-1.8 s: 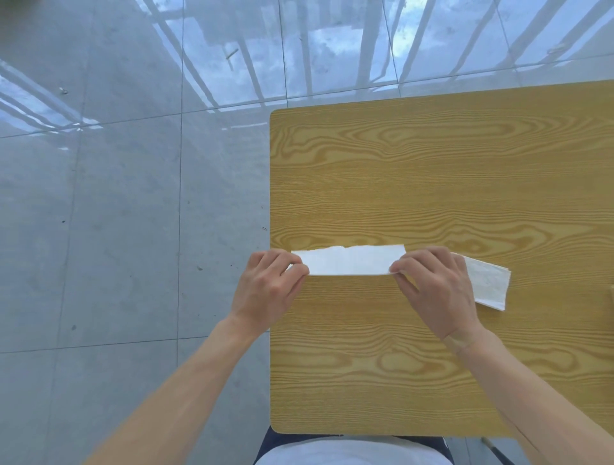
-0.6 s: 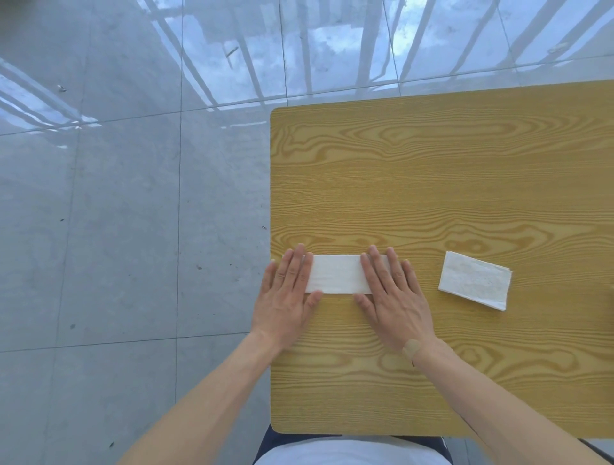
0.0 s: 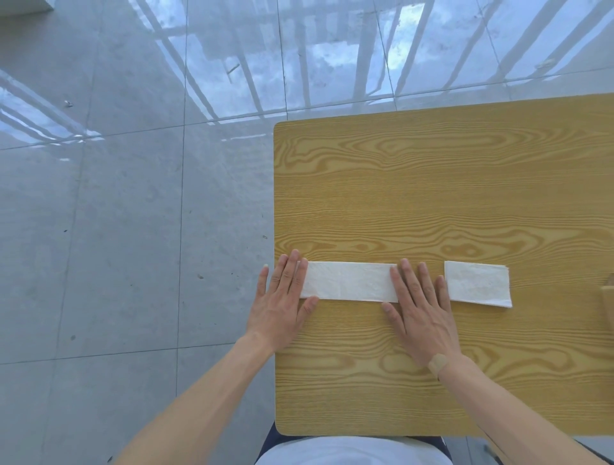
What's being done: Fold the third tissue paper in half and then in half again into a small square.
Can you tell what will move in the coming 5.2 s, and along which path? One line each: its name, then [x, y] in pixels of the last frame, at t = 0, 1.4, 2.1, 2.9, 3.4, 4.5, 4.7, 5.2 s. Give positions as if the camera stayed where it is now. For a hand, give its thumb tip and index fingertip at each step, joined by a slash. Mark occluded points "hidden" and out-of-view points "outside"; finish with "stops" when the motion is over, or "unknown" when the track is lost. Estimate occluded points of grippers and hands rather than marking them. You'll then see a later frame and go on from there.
white tissue paper: [349, 281] [344, 278] [383, 274] [367, 273] [364, 280] [397, 307] [435, 316] [524, 325]
left hand: [313, 293]/[299, 258] [314, 277]/[311, 257] [388, 274]/[381, 250] [344, 270]/[336, 248] [339, 270]/[340, 264] [371, 305]/[369, 304] [407, 315]/[404, 312] [494, 320]/[489, 318]
right hand: [387, 303]/[400, 268] [394, 340]/[409, 303] [394, 340]/[410, 302] [385, 283]/[399, 252] [381, 278]/[381, 259] [418, 312]/[421, 310] [456, 321]/[461, 319] [552, 327]/[560, 329]

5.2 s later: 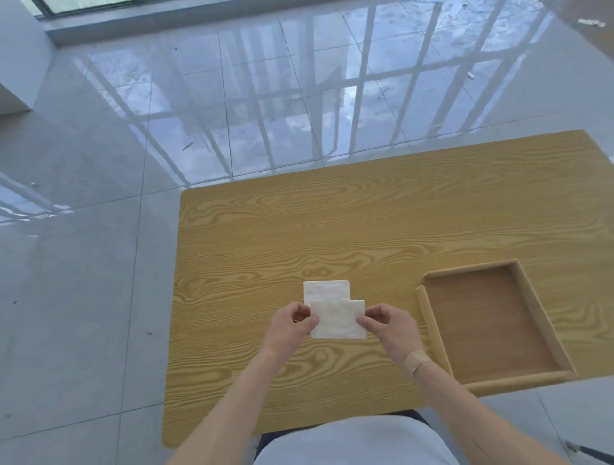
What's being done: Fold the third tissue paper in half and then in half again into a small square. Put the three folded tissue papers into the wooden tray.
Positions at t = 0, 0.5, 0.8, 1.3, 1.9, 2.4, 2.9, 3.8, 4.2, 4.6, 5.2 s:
white tissue paper: [338, 319] [332, 306] [331, 300] [328, 296] [327, 295] [326, 295] hidden hidden hidden hidden hidden
stack of folded white tissues: [327, 292] [327, 292] [327, 292] hidden hidden hidden [327, 298] [332, 313] [333, 318] [333, 321] [332, 314]
left hand: [317, 318]/[315, 318] [310, 308]/[310, 307] [311, 298]/[308, 298] [309, 298]/[307, 297] [308, 297]/[304, 296] [310, 293]/[302, 278] [312, 292]/[307, 280] [313, 318]/[315, 308] [312, 325]/[316, 315] [310, 326]/[313, 317] [310, 314]/[312, 310]
right hand: [355, 318]/[362, 319] [351, 305]/[353, 305] [349, 299]/[352, 299] [346, 295]/[350, 297] [345, 292]/[350, 294] [341, 294]/[345, 275] [344, 290]/[342, 279] [348, 324]/[353, 314] [349, 326]/[350, 317] [354, 331]/[353, 320] [350, 318]/[354, 315]

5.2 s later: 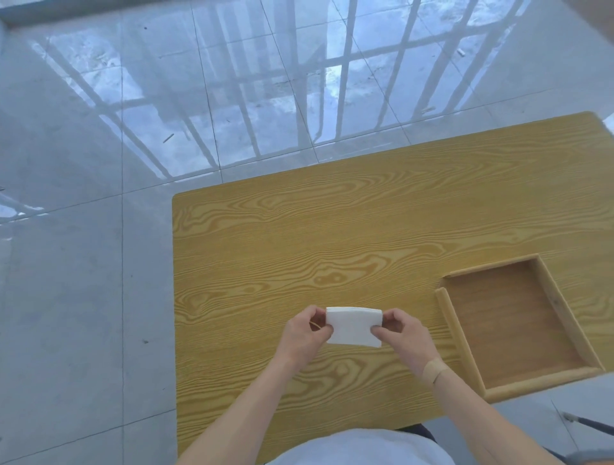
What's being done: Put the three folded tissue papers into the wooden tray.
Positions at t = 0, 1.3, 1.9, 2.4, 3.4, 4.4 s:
stack of folded white tissues: [353, 326] [586, 429] [580, 374] [529, 343] [522, 335] [509, 334]
left hand: [330, 328]/[331, 324] [541, 413]/[547, 408] [540, 367]/[549, 364] [497, 346]/[502, 342] [499, 339]/[494, 335] [496, 356]/[478, 318]
right hand: [373, 329]/[376, 326] outside [613, 383]/outside [550, 340]/[553, 339] [541, 329]/[543, 328] [536, 353]/[517, 311]

